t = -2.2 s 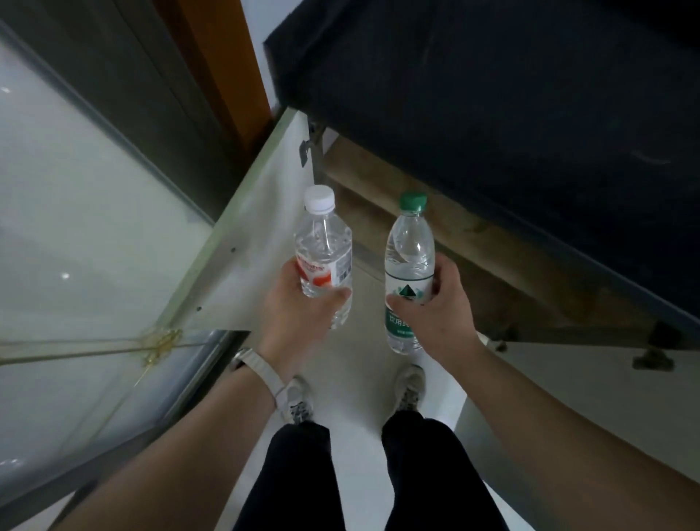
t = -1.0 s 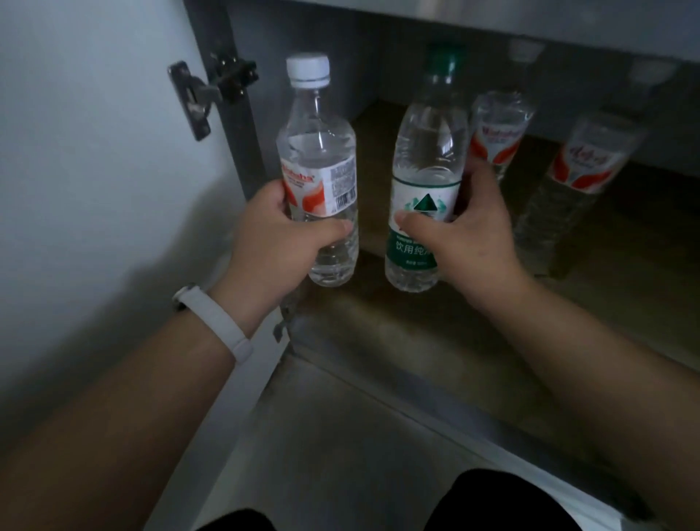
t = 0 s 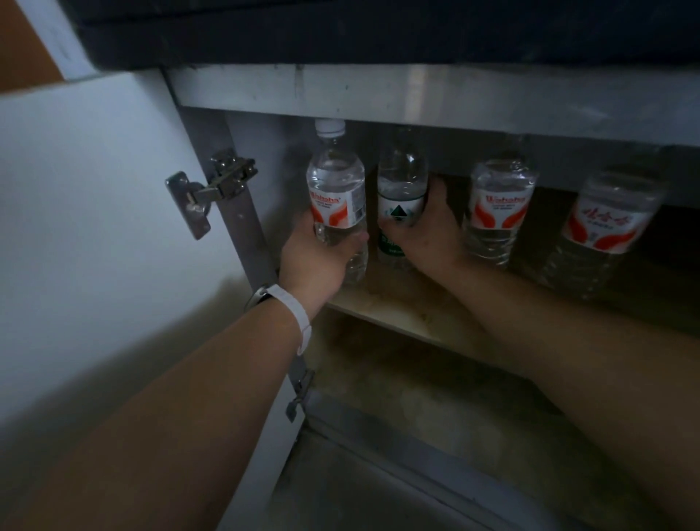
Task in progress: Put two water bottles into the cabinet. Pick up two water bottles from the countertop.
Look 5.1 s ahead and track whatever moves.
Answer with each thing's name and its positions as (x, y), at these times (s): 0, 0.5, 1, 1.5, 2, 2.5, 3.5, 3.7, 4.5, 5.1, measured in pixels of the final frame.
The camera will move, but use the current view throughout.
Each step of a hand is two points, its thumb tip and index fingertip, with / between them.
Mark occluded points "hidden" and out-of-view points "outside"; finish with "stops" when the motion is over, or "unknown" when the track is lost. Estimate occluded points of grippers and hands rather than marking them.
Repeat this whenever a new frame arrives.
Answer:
left hand: (363, 233)/(333, 210) (370, 287)/(357, 248) (288, 428)/(280, 368) unknown
right hand: (379, 221)/(417, 179) (390, 260)/(411, 228) (375, 407)/(399, 373) unknown

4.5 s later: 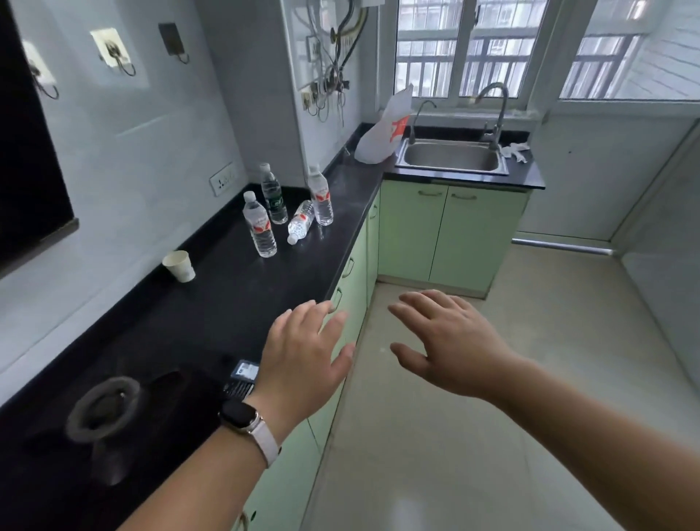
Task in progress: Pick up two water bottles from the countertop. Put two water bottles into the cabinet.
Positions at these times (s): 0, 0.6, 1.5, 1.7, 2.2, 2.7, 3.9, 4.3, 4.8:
red-label water bottle with white cap: (259, 226) (259, 226) (259, 226) (259, 226) (259, 226) (257, 226) (262, 284) (281, 398) outside
red-label water bottle with white cap: (320, 196) (320, 196) (320, 196) (320, 196) (320, 196) (320, 195) (279, 227) (270, 306) (285, 481)
left hand: (345, 344)/(335, 318) (387, 240)/(372, 228) (335, 203)/(323, 200) (308, 210)/(298, 211) (270, 222)/(256, 226) (272, 219)/(255, 223) (280, 268)/(259, 278) (298, 366)/(274, 401) outside
right hand: (396, 345)/(397, 310) (421, 230)/(413, 216) (372, 189)/(366, 184) (347, 187)/(342, 181) (329, 193)/(334, 186) (318, 196)/(319, 182) (292, 226)/(275, 216) (295, 309)/(262, 299) (332, 475)/(285, 487)

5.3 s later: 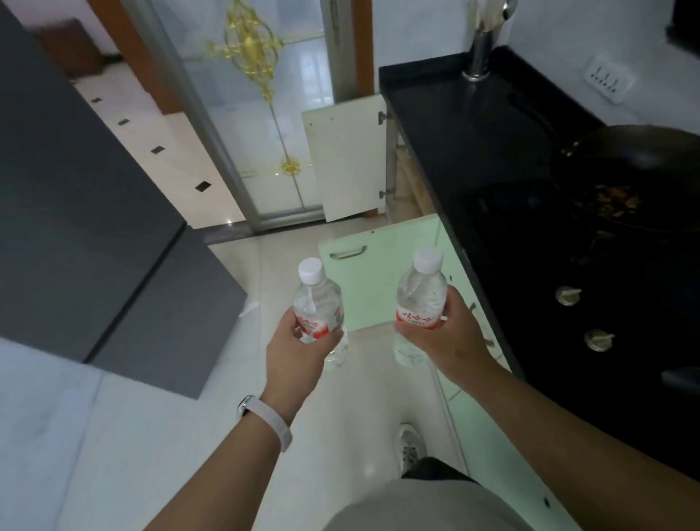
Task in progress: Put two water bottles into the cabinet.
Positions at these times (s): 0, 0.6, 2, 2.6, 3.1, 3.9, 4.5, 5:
red-label water bottle with white cap: (319, 312) (274, 233) (178, 156) (261, 95) (311, 77) (336, 97) (365, 144) (390, 165)
red-label water bottle with white cap: (420, 307) (350, 212) (219, 149) (301, 98) (339, 90) (355, 109) (380, 163) (405, 180)
left hand: (339, 333)/(319, 308) (295, 250)/(276, 233) (191, 167)/(181, 155) (269, 107)/(267, 96) (310, 90)/(314, 79) (334, 105)/(340, 100) (361, 154)/(367, 147) (388, 175)/(392, 166)
right hand: (396, 325)/(417, 294) (333, 232)/(347, 206) (204, 159)/(215, 143) (284, 100)/(302, 92) (323, 91)/(343, 81) (342, 104)/(359, 103) (368, 158)/(383, 160) (395, 179)/(407, 176)

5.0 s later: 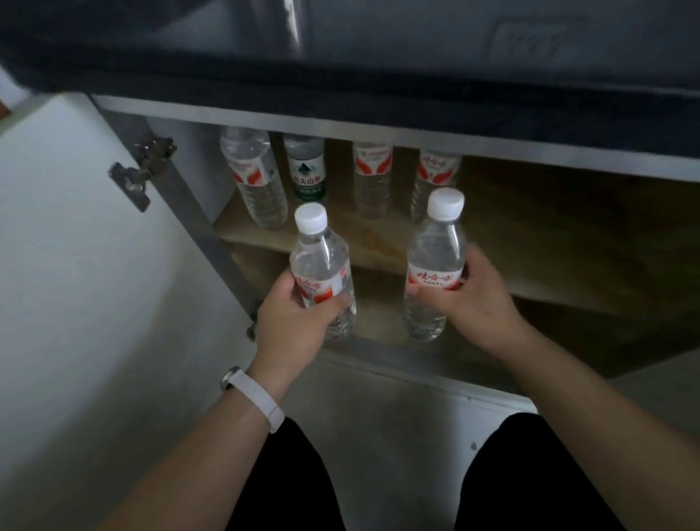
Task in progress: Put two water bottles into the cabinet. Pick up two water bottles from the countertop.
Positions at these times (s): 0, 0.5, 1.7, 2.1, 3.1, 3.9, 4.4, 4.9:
red-label water bottle with white cap: (322, 274) (327, 193) (324, 186) (327, 186) hidden hidden hidden hidden
red-label water bottle with white cap: (434, 266) (424, 201) (397, 194) (397, 194) hidden hidden hidden hidden
left hand: (347, 299)/(323, 271) (354, 206)/(327, 183) (336, 208)/(314, 183) (338, 280)/(329, 254) outside/(245, 1) unknown
right hand: (409, 292)/(432, 254) (398, 213)/(425, 177) (390, 222)/(412, 196) (391, 263)/(397, 231) unknown

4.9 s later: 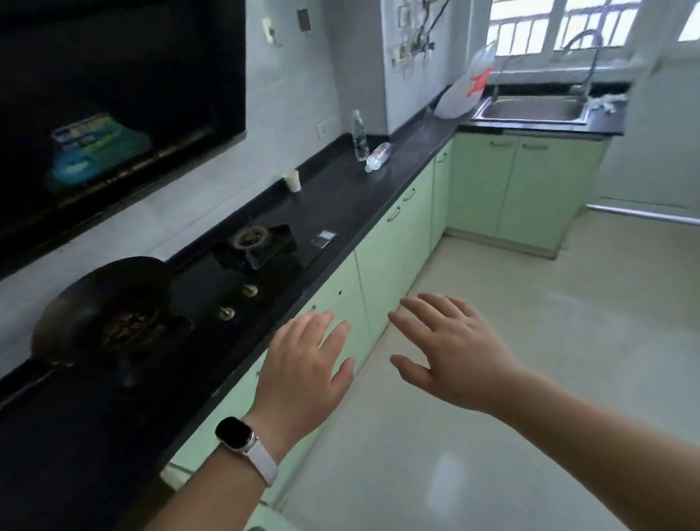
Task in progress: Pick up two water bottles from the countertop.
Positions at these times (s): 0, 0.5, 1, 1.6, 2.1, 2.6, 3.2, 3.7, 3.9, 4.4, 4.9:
left hand: (347, 357)/(340, 326) (433, 278)/(430, 254) (402, 201)/(404, 188) (394, 173)/(393, 165) (442, 129)/(436, 125) (440, 124)/(434, 121) (406, 120)/(400, 119) (387, 133)/(380, 135) (383, 138)/(376, 143) (384, 155)/(368, 156) (382, 160)/(367, 164)
right hand: (397, 358)/(400, 319) (486, 286)/(496, 260) (434, 200)/(447, 186) (420, 163)/(427, 153) (472, 124)/(474, 120) (464, 115)/(464, 109) (423, 105)/(423, 102) (398, 116)/(394, 116) (393, 118)/(387, 119) (377, 130)/(368, 129) (365, 135)/(355, 132)

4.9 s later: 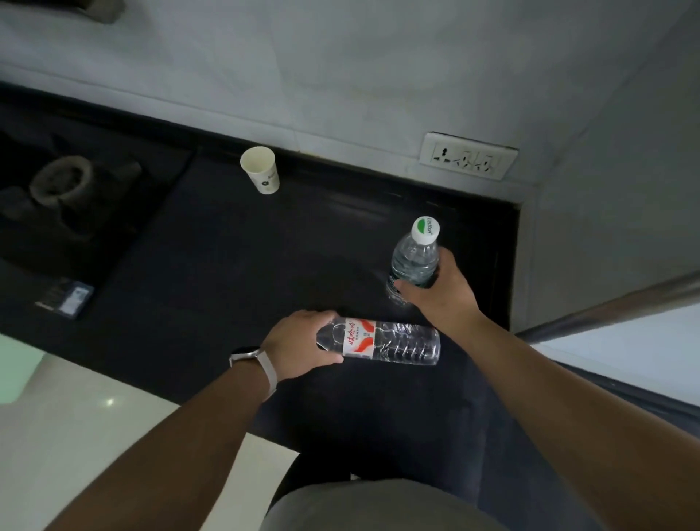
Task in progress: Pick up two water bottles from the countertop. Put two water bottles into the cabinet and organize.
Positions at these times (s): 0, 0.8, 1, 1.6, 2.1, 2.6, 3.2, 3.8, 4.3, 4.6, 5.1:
red-label water bottle with white cap: (375, 340) (390, 320) (397, 321) (389, 323) (380, 324) (293, 355) outside outside outside outside outside
dark-green-label water bottle with white and green cap: (413, 263) (437, 289) (452, 298) (454, 304) (458, 313) (399, 334) outside outside outside outside outside
left hand: (342, 355)/(337, 315) (392, 314)/(387, 292) (408, 320)/(420, 286) (414, 352)/(388, 308) (400, 349)/(378, 310) (307, 390)/(280, 348) outside outside outside outside outside
right hand: (397, 285)/(425, 247) (420, 306)/(445, 274) (434, 316)/(462, 286) (437, 334)/(461, 292) (442, 342)/(464, 309) (374, 373)/(399, 334) outside outside outside outside outside

